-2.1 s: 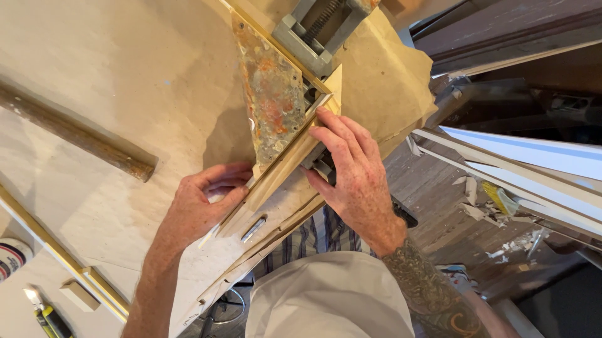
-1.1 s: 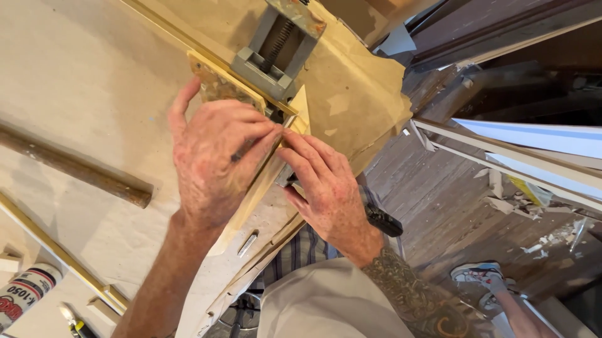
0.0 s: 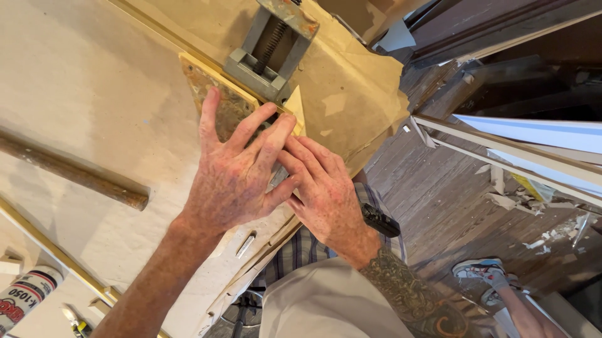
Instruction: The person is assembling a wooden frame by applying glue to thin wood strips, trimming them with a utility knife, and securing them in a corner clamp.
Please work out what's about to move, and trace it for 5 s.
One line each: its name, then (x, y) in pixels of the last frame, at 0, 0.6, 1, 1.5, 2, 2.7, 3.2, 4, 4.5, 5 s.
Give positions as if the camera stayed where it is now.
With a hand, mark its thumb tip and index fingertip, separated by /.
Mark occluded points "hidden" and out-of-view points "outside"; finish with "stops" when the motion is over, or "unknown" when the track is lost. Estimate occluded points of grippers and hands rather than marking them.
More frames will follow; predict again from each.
short thin wood strip: (269, 155) (242, 190) (241, 191) (242, 191) (242, 191) (223, 225) (270, 146) (243, 190) stops
left hand: (308, 171)/(291, 118) (200, 182)/(202, 178) (224, 216)/(233, 204) (226, 214)/(235, 206) (225, 214)/(235, 203) (280, 148)/(283, 116) (273, 145)/(270, 114) (225, 218)/(237, 204) stops
right hand: (277, 180)/(277, 149) (286, 190)/(276, 155) (283, 190)/(273, 155) (282, 190)/(273, 154) (282, 190)/(273, 154) (273, 180)/(278, 148) (274, 183)/(277, 150) (281, 190)/(275, 153) stops

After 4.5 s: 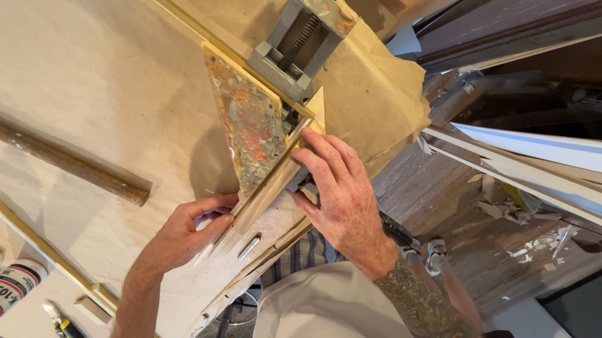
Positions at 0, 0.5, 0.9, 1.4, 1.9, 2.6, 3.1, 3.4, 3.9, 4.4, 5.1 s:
black clamp screw handle: (394, 231) (394, 231) (394, 231) (394, 231) (394, 231) (394, 231) (388, 228) (387, 226) (386, 228) (383, 228) (381, 233)
right hand: (294, 190)/(297, 154) (296, 191)/(296, 154) (291, 191)/(296, 152) (291, 189)/(296, 151) (290, 192)/(296, 153) (286, 197)/(298, 151) (379, 238)/(390, 218) (384, 236)/(381, 209) (388, 214)/(370, 238) (402, 220)/(380, 207) (319, 161)/(309, 116)

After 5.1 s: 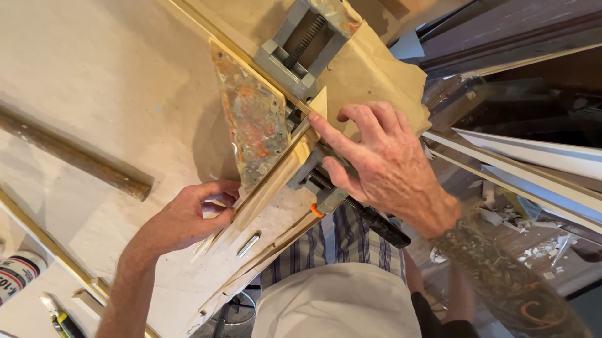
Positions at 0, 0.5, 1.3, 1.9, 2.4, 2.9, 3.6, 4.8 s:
right hand: (324, 161)/(317, 116) (324, 164)/(327, 134) (322, 173)/(320, 149) (313, 176)/(317, 149) (312, 176)/(316, 149) (313, 177)/(318, 153) (313, 178)/(318, 153) (377, 237)/(371, 214)

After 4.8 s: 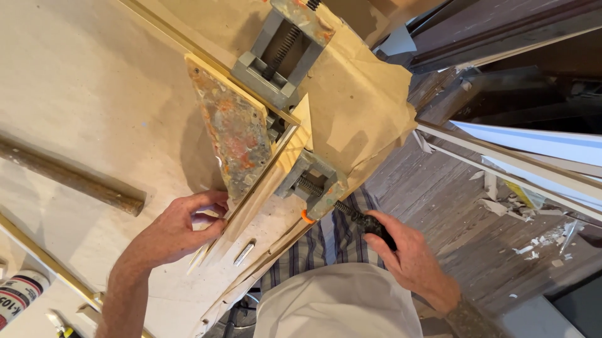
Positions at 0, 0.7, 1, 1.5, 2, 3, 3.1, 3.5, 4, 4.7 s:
short thin wood strip: (244, 197) (243, 198) (273, 151) stops
black clamp screw handle: (378, 231) (379, 230) (375, 232) (375, 232) (375, 232) (361, 220) (359, 218) (358, 216) (374, 232) (374, 232)
left hand: (225, 222)/(235, 206) (218, 217)/(230, 199) (232, 205)/(217, 190) (285, 189)/(258, 158) (324, 169)/(291, 123) (279, 168)/(233, 80) (280, 168)/(233, 78) (282, 169)/(234, 77) (282, 176)/(234, 85) (283, 170)/(236, 80)
right hand: (369, 238)/(363, 215) (371, 227)/(369, 245) (334, 170)/(316, 141) (325, 156)/(328, 140) (426, 210)/(410, 232) (339, 221)/(366, 238) (340, 222)/(368, 236) (342, 235)/(371, 246) (310, 180)/(330, 107) (322, 181)/(349, 93)

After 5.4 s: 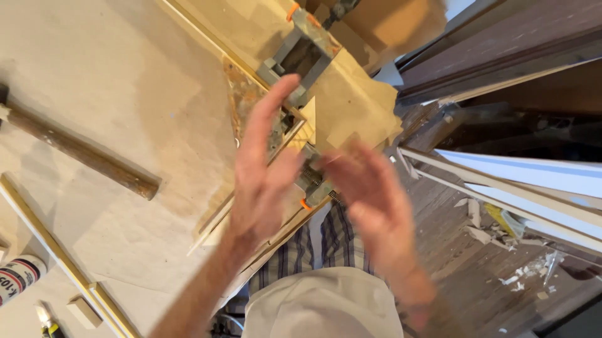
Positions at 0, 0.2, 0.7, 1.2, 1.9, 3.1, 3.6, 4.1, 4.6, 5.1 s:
black clamp screw handle: (365, 224) (365, 224) (365, 224) (365, 224) (357, 214) (373, 230) stops
black clamp screw handle: (342, 8) (342, 8) (342, 8) (342, 8) (352, 1) outside stops
strip of brad nails: (245, 243) (245, 243) (245, 243) (245, 243) (245, 243) (247, 242) (266, 319) outside outside (295, 306)
left hand: (298, 152)/(292, 85) (71, 276)/(118, 129) outside outside/(237, 333) (377, 195)/(374, 222) (257, 245)/(246, 240) (279, 321)/(265, 308) outside/(268, 324) (283, 334)/(284, 311) (292, 311)/(291, 298)
right hand: (341, 216)/(343, 154) outside/(204, 253) unknown

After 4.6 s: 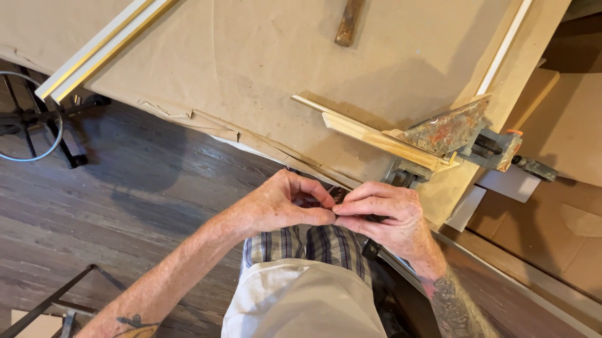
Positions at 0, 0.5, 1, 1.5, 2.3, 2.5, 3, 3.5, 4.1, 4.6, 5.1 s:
strip of brad nails: (333, 212) (342, 216) (312, 142) stops
small brad nail: hidden (352, 216) (382, 174) (338, 167) (361, 195) (403, 203) (453, 165) stops
wooden-handled hammer: (351, 17) (351, 17) (351, 17) (351, 17) (351, 17) outside outside (505, 198) (496, 192) (484, 122) (485, 125)
left hand: (335, 219)/(336, 209) (344, 216)/(346, 211) (314, 149)/(321, 145) (338, 173)/(337, 164) (356, 197)/(359, 196) (406, 207)/(403, 206) (451, 167)/(449, 171) (446, 167)/(451, 170) (440, 163)/(448, 169) (448, 162)/(447, 170) (452, 163)/(448, 172)
right hand: (332, 218)/(334, 215) (345, 223)/(353, 215) (384, 175)/(380, 180) (342, 173)/(338, 165) outside outside (585, 218)/(561, 220) (511, 243)/(496, 245) (489, 235)/(492, 231) (461, 166)/(477, 168) (458, 162)/(475, 166)

